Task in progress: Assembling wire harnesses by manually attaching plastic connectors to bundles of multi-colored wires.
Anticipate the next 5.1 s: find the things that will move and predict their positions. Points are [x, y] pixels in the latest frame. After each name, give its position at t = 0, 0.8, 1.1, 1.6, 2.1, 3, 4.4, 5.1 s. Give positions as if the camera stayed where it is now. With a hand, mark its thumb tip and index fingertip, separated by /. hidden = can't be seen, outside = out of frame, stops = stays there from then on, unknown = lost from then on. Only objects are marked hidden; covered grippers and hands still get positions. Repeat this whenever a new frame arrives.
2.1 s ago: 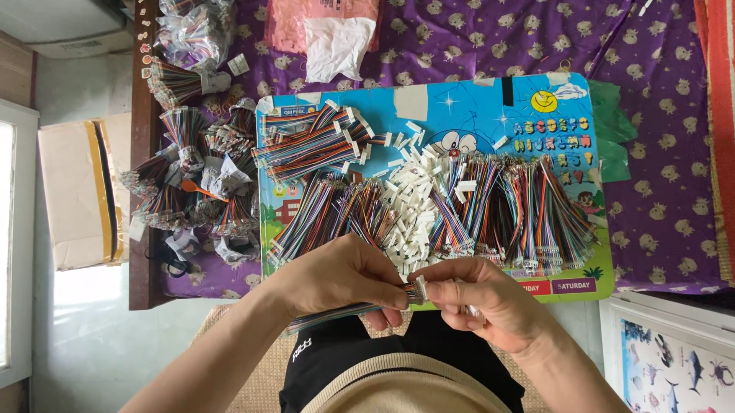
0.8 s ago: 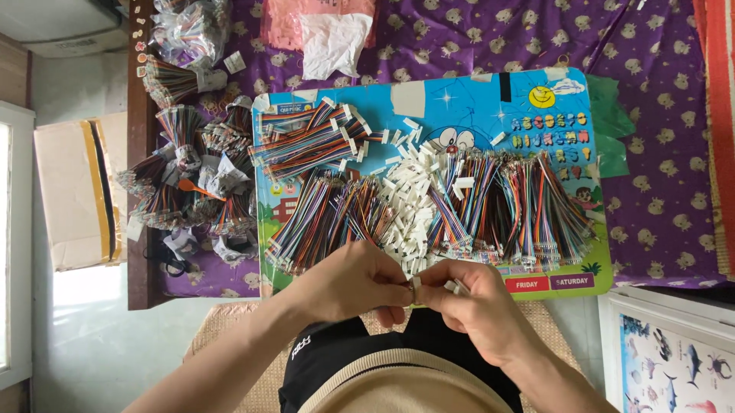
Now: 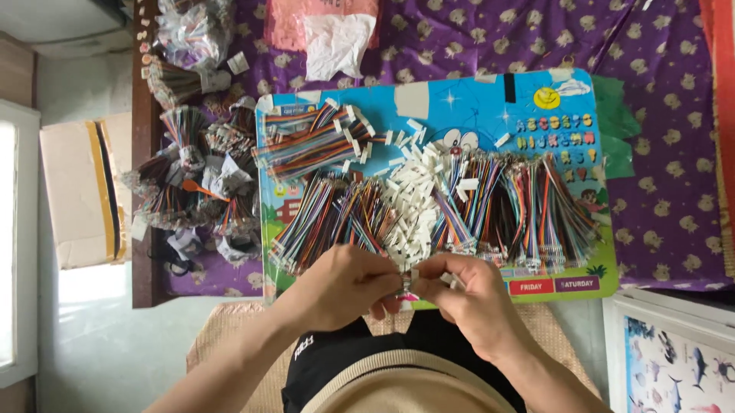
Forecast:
multicolored wire ribbon: hidden hidden [371, 221] [421, 246] [413, 220] [396, 308] [385, 310] [386, 309]
handful of white plastic connectors: [454, 280] hidden hidden hidden hidden hidden hidden [466, 299]
left hand: [399, 282]/[392, 309] [366, 258]/[383, 252] [393, 249]/[400, 252] [418, 257]/[424, 268] [433, 263]/[434, 274] [440, 270]/[438, 287] [432, 271]/[434, 280] [424, 289]/[432, 296]
right hand: [416, 289]/[414, 286] [422, 245]/[419, 252] [408, 265]/[413, 282] [447, 275]/[407, 290] [423, 293]/[435, 312] [438, 239]/[423, 244] [434, 249]/[419, 255] [431, 266]/[423, 258]

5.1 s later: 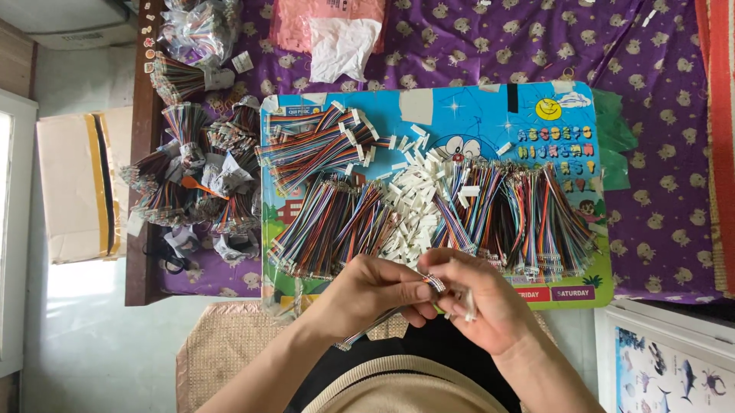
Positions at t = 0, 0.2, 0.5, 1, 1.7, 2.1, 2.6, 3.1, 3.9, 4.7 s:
multicolored wire ribbon: [388, 313] [381, 315] [380, 315] [391, 327] [407, 338] [398, 338] [369, 341] [366, 327] [379, 298] [384, 315]
white plastic connector: hidden hidden [423, 271] [441, 285] [471, 307] [468, 306] [449, 319] [447, 312] [448, 279] [446, 283]
handful of white plastic connectors: [467, 305] [468, 309] [462, 307] [489, 315] [531, 327] [528, 324] [513, 346] [511, 330] [509, 301] [489, 280]
left hand: [427, 294]/[435, 301] [423, 294]/[429, 303] [420, 297]/[426, 304] [446, 320]/[451, 327] [466, 325]/[461, 339] [461, 326]/[456, 339] [437, 336]/[431, 351] [433, 325]/[429, 339] [441, 291]/[437, 306] [442, 299]/[429, 318]
right hand: [434, 272]/[426, 263] [438, 253]/[430, 254] [439, 270]/[439, 266] [443, 292]/[434, 298] [479, 307]/[464, 299] [476, 306]/[462, 296] [458, 322]/[448, 306] [455, 313]/[446, 306] [456, 281]/[450, 272] [444, 289]/[445, 292]

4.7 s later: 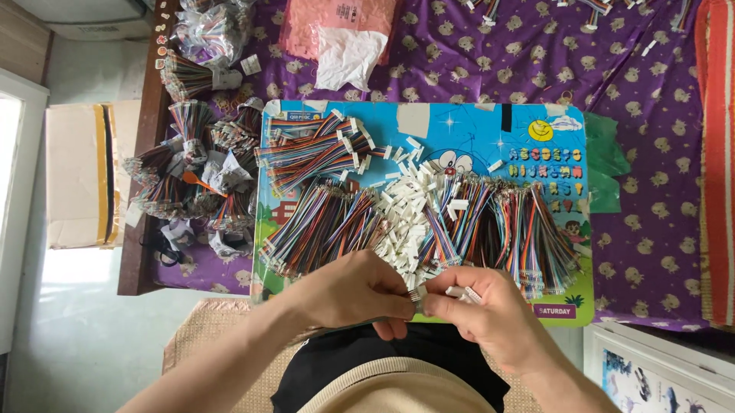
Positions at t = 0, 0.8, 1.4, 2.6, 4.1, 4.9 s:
multicolored wire ribbon: [358, 321] [407, 293] [405, 272] [324, 175] stops
multicolored wire ribbon: hidden hidden hidden hidden [391, 253] [395, 309]
white plastic connector: [420, 295] [419, 289] [419, 271] [370, 181] stops
handful of white plastic connectors: [464, 295] [460, 292] [455, 277] [454, 289] hidden hidden
left hand: [416, 310]/[403, 327] [410, 293]/[394, 326] [401, 278]/[386, 291] [359, 310]/[332, 295] [402, 264]/[413, 255] [431, 269]/[415, 288]
right hand: [421, 301]/[421, 304] [420, 299]/[418, 299] [425, 284]/[421, 271] [432, 250]/[420, 253] [408, 319]/[412, 332] [441, 249]/[423, 238]

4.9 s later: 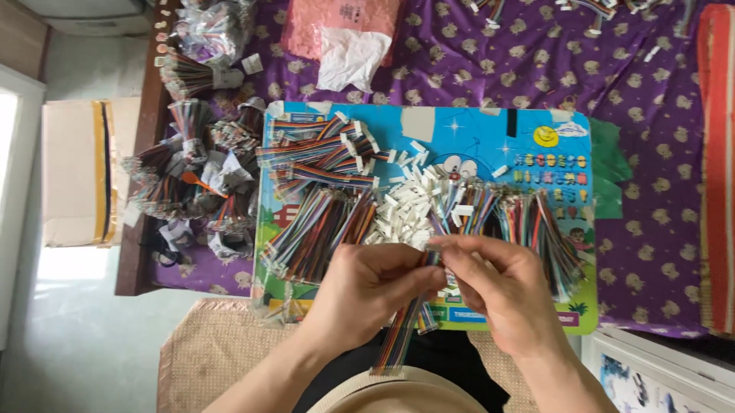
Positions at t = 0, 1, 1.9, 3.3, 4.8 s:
multicolored wire ribbon: [403, 314] [402, 323] [388, 323] [371, 325] [347, 309]
handful of white plastic connectors: hidden [482, 304] [477, 314] [459, 324] [472, 285]
left hand: [442, 275]/[425, 294] [438, 287]/[435, 302] [432, 280]/[438, 294] [422, 313]/[426, 324] [414, 304]/[409, 315]
right hand: [450, 254]/[431, 242] [441, 254]/[445, 275] [447, 253]/[442, 261] [431, 304]/[426, 286] [429, 294]/[427, 290]

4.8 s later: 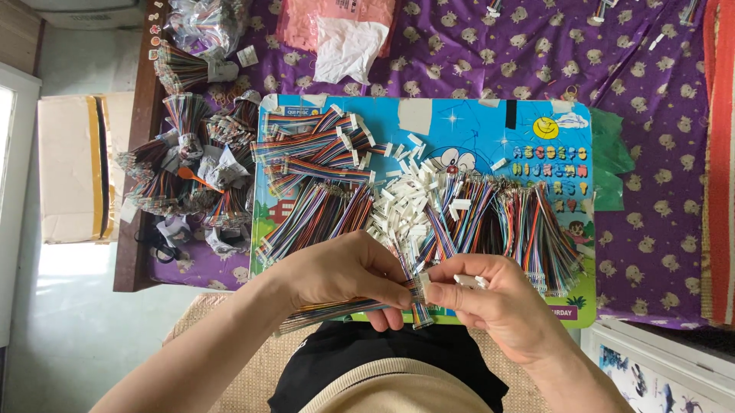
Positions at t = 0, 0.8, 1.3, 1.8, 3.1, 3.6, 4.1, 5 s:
multicolored wire ribbon: [342, 307] [403, 293] [404, 281] [401, 281] [321, 166] stops
multicolored wire ribbon: [407, 271] [407, 271] [407, 271] [407, 271] [395, 245] [381, 238] [393, 234] [391, 326]
white plastic connector: [424, 286] [416, 286] [417, 275] [411, 277] [361, 141] stops
handful of white plastic connectors: [471, 281] [459, 290] [460, 284] [452, 286] hidden [454, 298] [456, 295] hidden
left hand: [411, 301]/[407, 312] [402, 296]/[390, 321] [403, 286]/[380, 303] [395, 287]/[393, 309] [405, 279]/[405, 293] [398, 246]/[406, 221] [414, 271]/[431, 257] [434, 288]/[434, 298]
right hand: [427, 290]/[425, 286] [416, 298]/[412, 293] [423, 291]/[422, 280] [414, 291]/[413, 282] [424, 282]/[431, 299] [408, 308]/[404, 315] [409, 306]/[431, 321] [434, 254]/[424, 253]

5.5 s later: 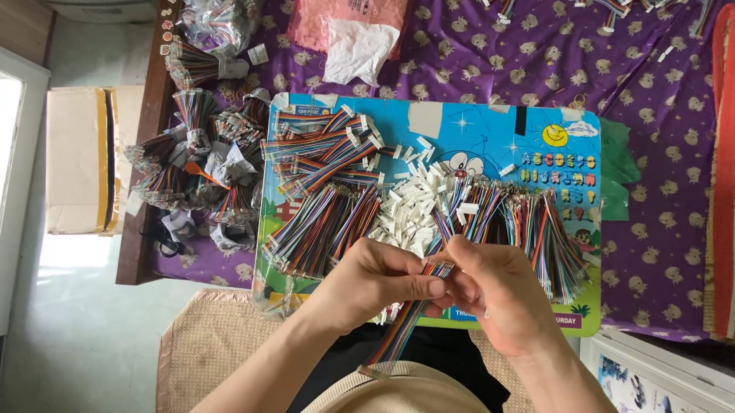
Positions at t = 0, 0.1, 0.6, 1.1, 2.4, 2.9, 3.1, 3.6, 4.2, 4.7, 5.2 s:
multicolored wire ribbon: [403, 318] [399, 316] [393, 310] [385, 305] [386, 318] [362, 322] [361, 323] [361, 318] [412, 304] [414, 284] [340, 141]
white plastic connector: hidden hidden hidden [448, 273] [428, 293] [437, 300] [436, 302] [437, 306] [424, 298] [426, 280] hidden
handful of white plastic connectors: hidden hidden [474, 309] [466, 301] [478, 330] [492, 331] [492, 332] [481, 319] [469, 304] [467, 295] hidden
left hand: [444, 289]/[439, 304] [443, 288]/[435, 300] [430, 275]/[428, 293] [417, 270]/[425, 278] [424, 318]/[423, 331] [420, 321]/[419, 331] [421, 318]/[420, 329] [422, 316]/[416, 330] [409, 306]/[396, 328] [415, 287]/[390, 294] [357, 154]/[356, 145]
right hand: [458, 245]/[432, 264] [439, 255]/[431, 260] [443, 243]/[451, 282] [450, 249]/[411, 244] [441, 307]/[433, 291] [447, 307]/[436, 300] [446, 308]/[436, 299] [443, 310]/[434, 301] [427, 308]/[420, 305] [429, 288]/[424, 276] [449, 248]/[441, 256]

